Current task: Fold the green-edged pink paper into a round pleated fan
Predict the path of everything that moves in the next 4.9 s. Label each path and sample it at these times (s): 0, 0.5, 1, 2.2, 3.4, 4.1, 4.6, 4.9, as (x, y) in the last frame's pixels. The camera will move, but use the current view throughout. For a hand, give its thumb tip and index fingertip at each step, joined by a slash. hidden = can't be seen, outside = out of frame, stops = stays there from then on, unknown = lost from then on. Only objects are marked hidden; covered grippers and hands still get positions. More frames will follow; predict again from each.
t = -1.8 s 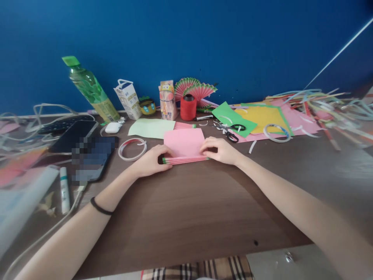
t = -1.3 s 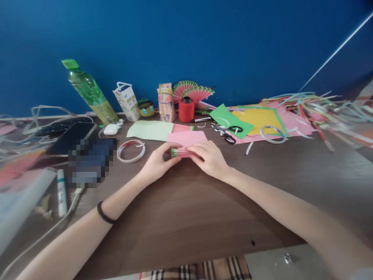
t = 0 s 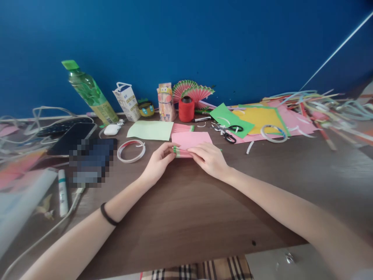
green-edged pink paper sheet: (191, 143) (191, 143) (191, 143) (184, 138) (191, 162) (189, 169) stops
left hand: (177, 155)/(179, 148) (176, 153)/(176, 154) (174, 154)/(177, 151) (166, 149)/(167, 151) (169, 138)/(168, 143) (167, 149)/(168, 153) (163, 150)/(167, 153) (164, 151)/(169, 153)
right hand: (192, 154)/(186, 154) (192, 155)/(182, 151) (190, 157)/(181, 153) (195, 151)/(191, 147) (203, 134)/(201, 134) (202, 147)/(199, 150) (204, 147)/(200, 150) (206, 148)/(202, 151)

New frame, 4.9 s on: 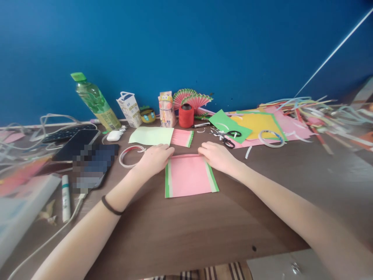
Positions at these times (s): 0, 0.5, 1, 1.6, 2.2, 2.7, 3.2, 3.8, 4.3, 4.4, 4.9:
green-edged pink paper sheet: (189, 174) (190, 175) (192, 177) (191, 177) (191, 178) (191, 179) (192, 179) (193, 176) (184, 168) (185, 166) (187, 133)
left hand: (165, 156)/(169, 158) (170, 160)/(171, 164) (174, 169)/(182, 157) (169, 167)/(172, 171) (177, 158)/(177, 160) (178, 158)/(177, 160) (179, 156)/(176, 159) (178, 157)/(177, 159) (164, 152)/(165, 155) (163, 150)/(162, 154) (162, 136)/(159, 143)
right hand: (206, 153)/(202, 156) (205, 156)/(202, 160) (203, 161)/(189, 155) (202, 160)/(198, 160) (199, 156)/(195, 156) (195, 158)/(193, 158) (195, 158)/(193, 160) (198, 154)/(197, 156) (198, 151)/(194, 150) (199, 149)/(195, 151) (207, 138)/(202, 138)

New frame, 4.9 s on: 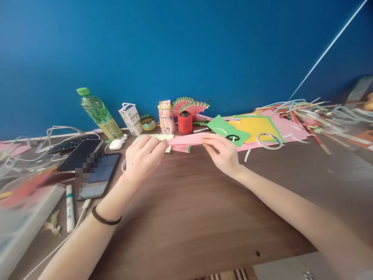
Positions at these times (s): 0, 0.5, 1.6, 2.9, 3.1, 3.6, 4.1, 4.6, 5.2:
green-edged pink paper sheet: (186, 140) (180, 161) (185, 164) stops
left hand: (162, 144)/(160, 151) (162, 175)/(162, 178) (170, 177)/(166, 179) (170, 179)/(165, 180) (169, 179)/(164, 179) (170, 179)/(166, 179) (171, 178)/(183, 178) (173, 177)/(180, 180) (165, 181)/(164, 181)
right hand: (206, 144)/(201, 144) (198, 169)/(198, 173) (202, 172)/(205, 172) (202, 174)/(205, 173) (202, 174)/(205, 173) (202, 175)/(204, 173) (202, 175)/(192, 175) (201, 176)/(198, 181) (202, 175)/(200, 178)

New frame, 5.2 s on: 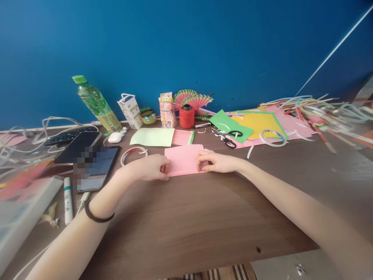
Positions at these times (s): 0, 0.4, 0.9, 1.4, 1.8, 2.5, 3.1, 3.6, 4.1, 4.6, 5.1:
green-edged pink paper sheet: (185, 159) (185, 158) (184, 164) (187, 175) stops
left hand: (165, 176)/(164, 175) (163, 168)/(164, 174) (164, 151)/(164, 156) (167, 159)/(167, 160) (167, 158)/(167, 162) (164, 160)/(169, 160) (167, 163)/(170, 165) (166, 170)/(169, 171) (171, 171)/(181, 160) (165, 171)/(170, 173) (175, 162)/(177, 164)
right hand: (203, 170)/(200, 173) (201, 171)/(198, 169) (205, 146)/(200, 145) (200, 157)/(196, 157) (201, 157)/(197, 160) (208, 158)/(202, 161) (205, 160)/(202, 164) (207, 166)/(201, 167) (201, 168)/(188, 161) (204, 167)/(200, 168) (202, 165)/(199, 168)

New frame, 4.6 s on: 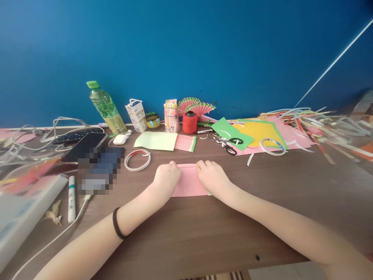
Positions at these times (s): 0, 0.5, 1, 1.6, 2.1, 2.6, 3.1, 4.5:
green-edged pink paper sheet: (188, 180) (188, 180) (189, 180) (188, 174) (190, 144) (185, 166) stops
left hand: (167, 173)/(172, 175) (177, 165)/(179, 167) (177, 165)/(181, 166) (180, 162)/(186, 159) (178, 151)/(181, 152) (171, 174)/(169, 176) (173, 178)/(169, 179) (172, 180)/(167, 179)
right hand: (205, 171)/(201, 173) (204, 170)/(201, 173) (195, 166)/(192, 163) (197, 160)/(195, 161) (206, 152)/(201, 154) (199, 172)/(199, 172) (202, 174)/(198, 174) (203, 176)/(200, 178)

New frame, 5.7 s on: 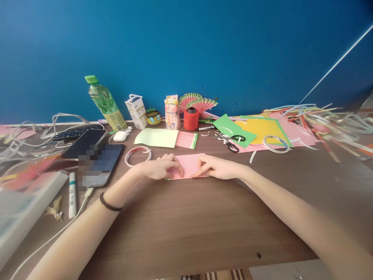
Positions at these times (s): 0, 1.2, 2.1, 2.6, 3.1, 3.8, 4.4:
green-edged pink paper sheet: (188, 166) (187, 165) (184, 175) (187, 177) stops
left hand: (173, 177)/(181, 177) (164, 174)/(166, 175) (161, 163)/(164, 165) (165, 166)/(166, 167) (163, 165)/(165, 168) (167, 166)/(171, 167) (165, 180)/(169, 179)
right hand: (201, 173)/(192, 179) (203, 171)/(199, 174) (204, 162)/(197, 160) (204, 162)/(199, 165) (204, 162)/(200, 165) (209, 163)/(203, 168) (208, 171)/(203, 175)

